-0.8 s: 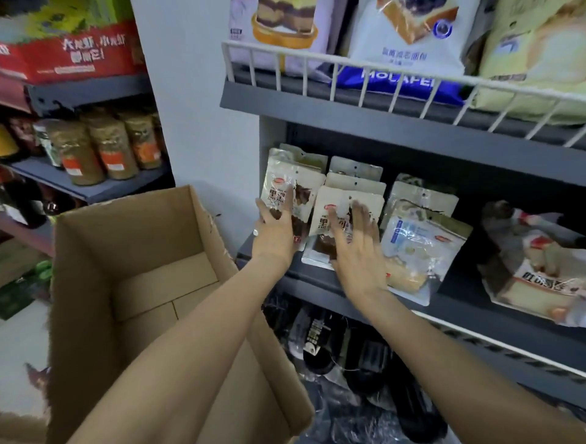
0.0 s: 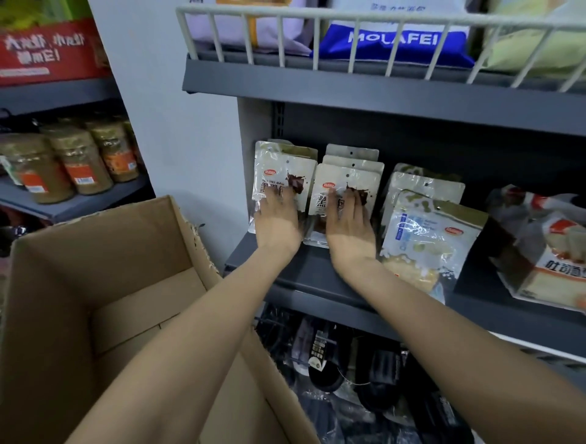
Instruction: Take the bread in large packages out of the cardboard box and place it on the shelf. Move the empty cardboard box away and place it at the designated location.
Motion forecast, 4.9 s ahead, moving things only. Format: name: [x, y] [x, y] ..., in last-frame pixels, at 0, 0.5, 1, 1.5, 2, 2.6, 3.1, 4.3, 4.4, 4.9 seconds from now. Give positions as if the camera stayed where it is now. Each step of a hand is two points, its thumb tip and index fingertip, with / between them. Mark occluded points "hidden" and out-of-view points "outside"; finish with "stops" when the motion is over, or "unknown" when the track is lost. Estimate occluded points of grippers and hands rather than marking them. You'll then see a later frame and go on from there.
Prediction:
white and blue bread packs: [427, 245] [427, 235] [412, 217] [415, 221] [415, 221] [415, 221] [415, 221] [415, 221] [415, 221] hidden
brown cardboard box: [146, 339] [146, 339] [146, 339] [146, 339] [146, 339] [123, 403] outside hidden hidden hidden
left hand: [299, 224]/[284, 188] [332, 245]/[360, 208] [338, 239]/[343, 183] [320, 215]/[311, 166] [268, 233]/[264, 221] outside outside unknown
right hand: [341, 231]/[338, 212] [401, 268]/[391, 207] [385, 227]/[384, 197] [349, 236]/[349, 183] [305, 249]/[298, 223] outside/[305, 392] outside/[345, 432] unknown

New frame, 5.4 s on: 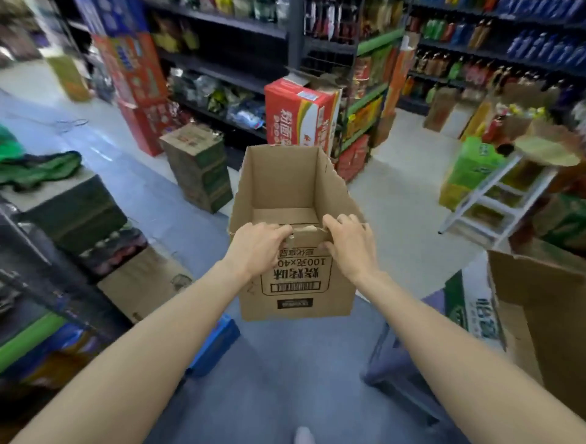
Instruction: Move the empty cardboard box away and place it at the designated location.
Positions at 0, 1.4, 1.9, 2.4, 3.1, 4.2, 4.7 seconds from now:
brown cardboard box: [293, 229] [149, 272] [197, 324] stops
green and white cardboard box: [522, 320] [522, 320] [522, 320] [559, 346] [535, 336] [125, 236] [110, 247]
left hand: [281, 240]/[285, 236] [183, 308]/[183, 307] [271, 277]/[274, 270] [500, 335]/[508, 324] [496, 376]/[488, 359] [129, 270]/[134, 263] [103, 265]/[111, 259]
right hand: [322, 242]/[326, 229] [205, 293]/[203, 292] [306, 285]/[306, 275] [533, 366]/[534, 344] [538, 389]/[525, 385] [167, 266]/[163, 246] [157, 260]/[140, 238]

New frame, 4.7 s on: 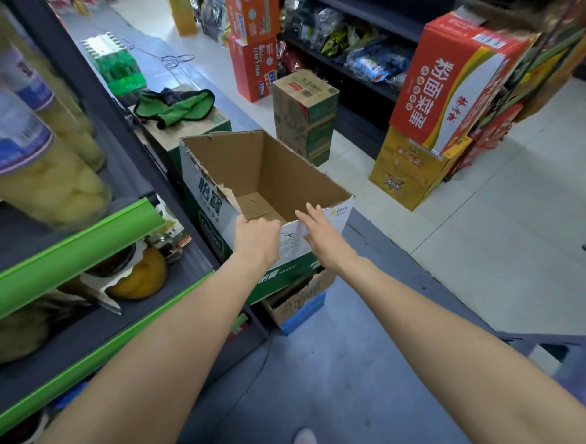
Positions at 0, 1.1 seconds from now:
green and white cardboard box: [259, 209] [278, 217]
left hand: [267, 235]/[272, 227] [306, 248]/[312, 238]
right hand: [313, 236]/[297, 207] [337, 262]/[336, 239]

